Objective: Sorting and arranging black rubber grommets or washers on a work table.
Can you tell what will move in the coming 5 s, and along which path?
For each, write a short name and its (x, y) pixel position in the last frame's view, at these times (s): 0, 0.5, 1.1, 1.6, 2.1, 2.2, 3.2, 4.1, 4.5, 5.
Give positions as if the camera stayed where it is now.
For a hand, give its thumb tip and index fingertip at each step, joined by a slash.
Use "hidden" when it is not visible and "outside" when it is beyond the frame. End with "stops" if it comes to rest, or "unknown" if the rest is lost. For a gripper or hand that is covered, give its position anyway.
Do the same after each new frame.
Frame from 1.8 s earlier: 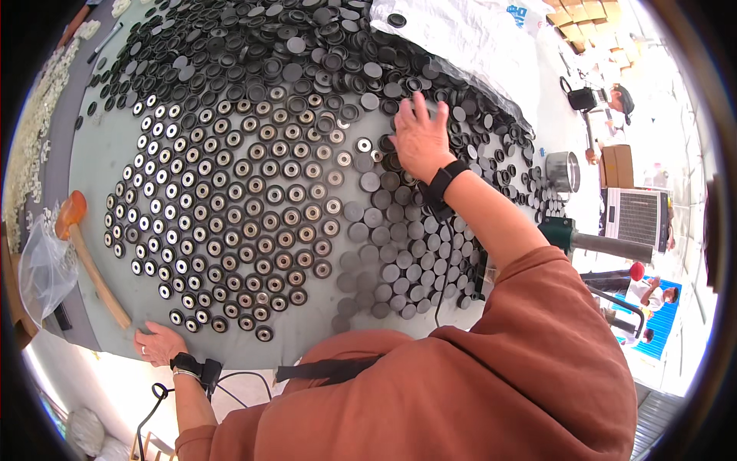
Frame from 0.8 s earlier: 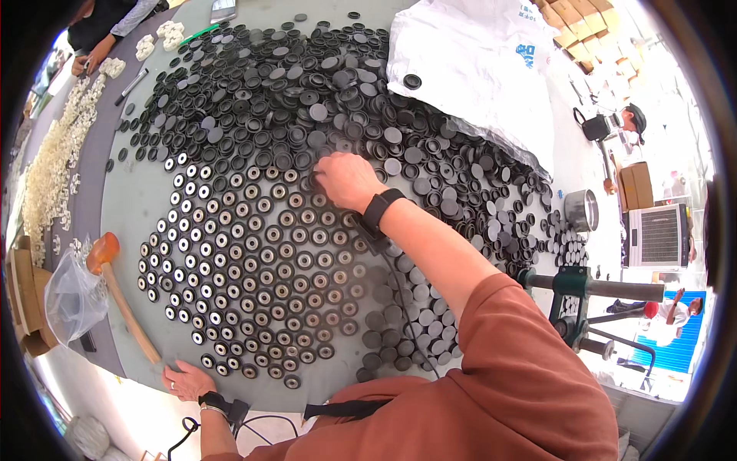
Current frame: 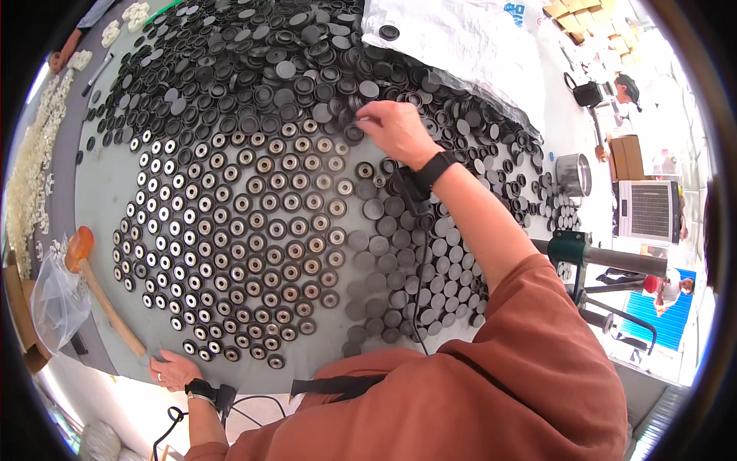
black round cap: (363, 120) (376, 116) (364, 170) (365, 173) (366, 194) (366, 194) hidden hidden hidden hidden
black round cap: hidden hidden hidden hidden (347, 91) (353, 130) (339, 159) hidden hidden hidden
black round cap: hidden hidden hidden hidden hidden hidden hidden (357, 63) (361, 97) (325, 144)
right hand: (362, 125)/(361, 117) (385, 115)/(383, 102) (369, 171)/(376, 162) (360, 182)/(363, 164) (345, 92)/(352, 93) (354, 119)/(356, 123) (341, 158)/(357, 161) (354, 70)/(362, 58) (361, 102)/(362, 105) (327, 140)/(335, 140)

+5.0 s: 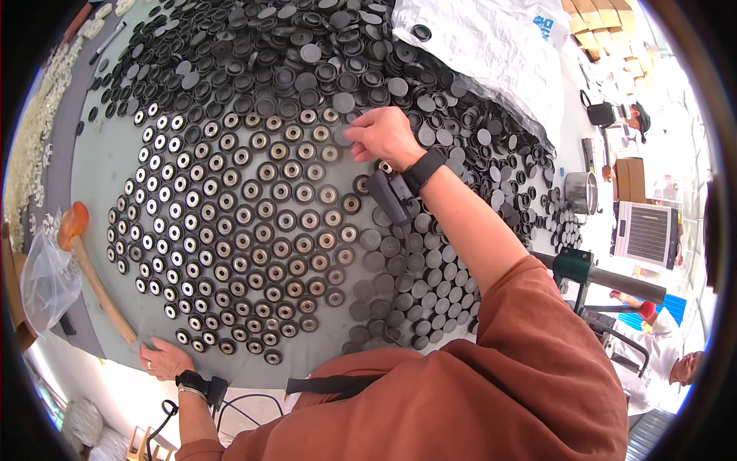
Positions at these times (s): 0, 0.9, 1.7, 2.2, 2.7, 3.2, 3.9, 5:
black round cap: hidden (369, 108) (331, 152) (329, 152) (333, 151) hidden hidden hidden
black round cap: hidden hidden hidden hidden hidden (299, 40) (323, 131) (336, 134)
right hand: (345, 131)/(353, 132) (372, 114)/(377, 112) (332, 149)/(335, 145) (332, 150)/(353, 149) (331, 153)/(351, 141) (317, 47)/(297, 42) (325, 128)/(332, 125) (344, 135)/(346, 137)

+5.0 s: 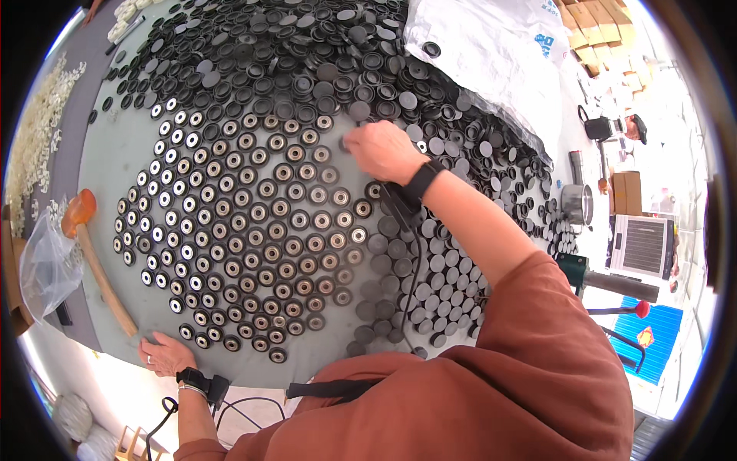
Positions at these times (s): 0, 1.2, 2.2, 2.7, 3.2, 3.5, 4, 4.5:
black round cap: hidden hidden hidden (365, 40) (337, 127) (329, 135) stops
right hand: (356, 142)/(357, 145) (312, 110)/(317, 92) (352, 47)/(384, 40) (371, 51)/(368, 47) (338, 129)/(341, 121) (331, 135)/(338, 131) (331, 112)/(344, 107) (361, 37)/(365, 31)

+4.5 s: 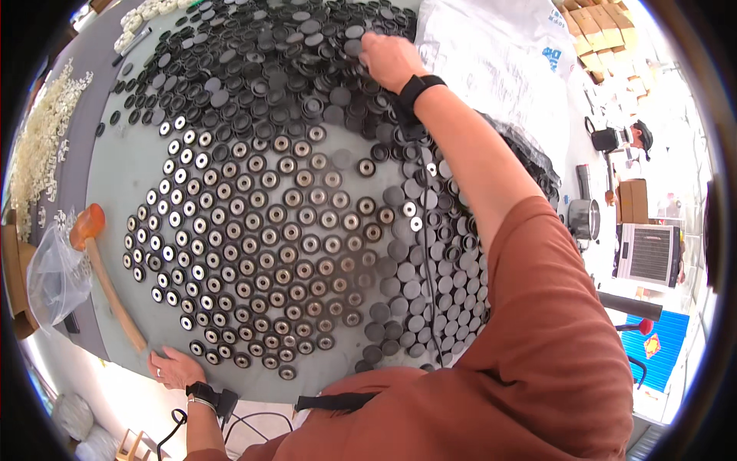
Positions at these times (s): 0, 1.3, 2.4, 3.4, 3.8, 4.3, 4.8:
black round cap: (362, 53) (361, 174) stops
black round cap: hidden hidden hidden hidden hidden (365, 55) (311, 150)
right hand: (369, 56)/(372, 49) (400, 185)/(404, 183) (339, 197)/(334, 181) (368, 60)/(378, 55) (371, 60)/(378, 54) (375, 64)/(373, 55) (335, 149)/(326, 140)

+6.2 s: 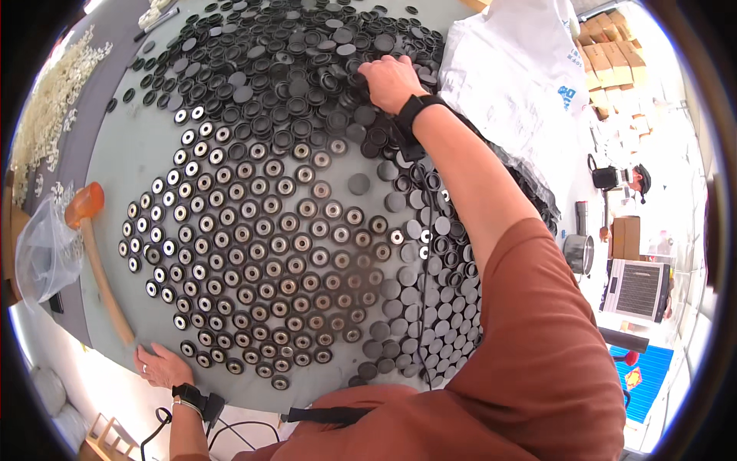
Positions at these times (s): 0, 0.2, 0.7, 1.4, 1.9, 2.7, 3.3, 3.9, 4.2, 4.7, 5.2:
black round cap: (362, 78) (332, 133) (334, 147) (370, 154) hidden hidden hidden hidden hidden hidden hidden
black round cap: hidden hidden hidden hidden hidden hidden (310, 57) (329, 152) (320, 159) (328, 157) hidden
right hand: (374, 82)/(369, 77) (337, 130)/(337, 126) (334, 143)/(348, 151) (372, 187)/(370, 177) (424, 114)/(431, 111) (377, 62)/(375, 63) (310, 63)/(313, 59) (341, 157)/(335, 149) (327, 166)/(324, 156) (340, 191)/(341, 190) (281, 70)/(279, 68)

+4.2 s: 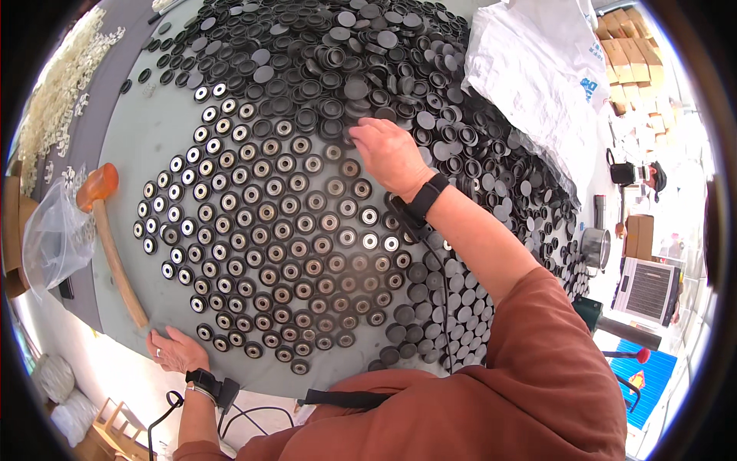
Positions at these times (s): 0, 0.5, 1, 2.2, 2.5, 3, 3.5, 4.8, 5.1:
black round cap: hidden hidden (302, 36) (356, 163) stops
black round cap: hidden hidden hidden hidden hidden (435, 88) (362, 187) stops
right hand: (359, 143)/(356, 133) (372, 169)/(372, 168) (311, 44)/(308, 42) (368, 194)/(359, 169) (384, 178)/(374, 163) (442, 105)/(439, 98) (363, 187)/(368, 182) (443, 141)/(435, 128) (451, 133)/(447, 130)

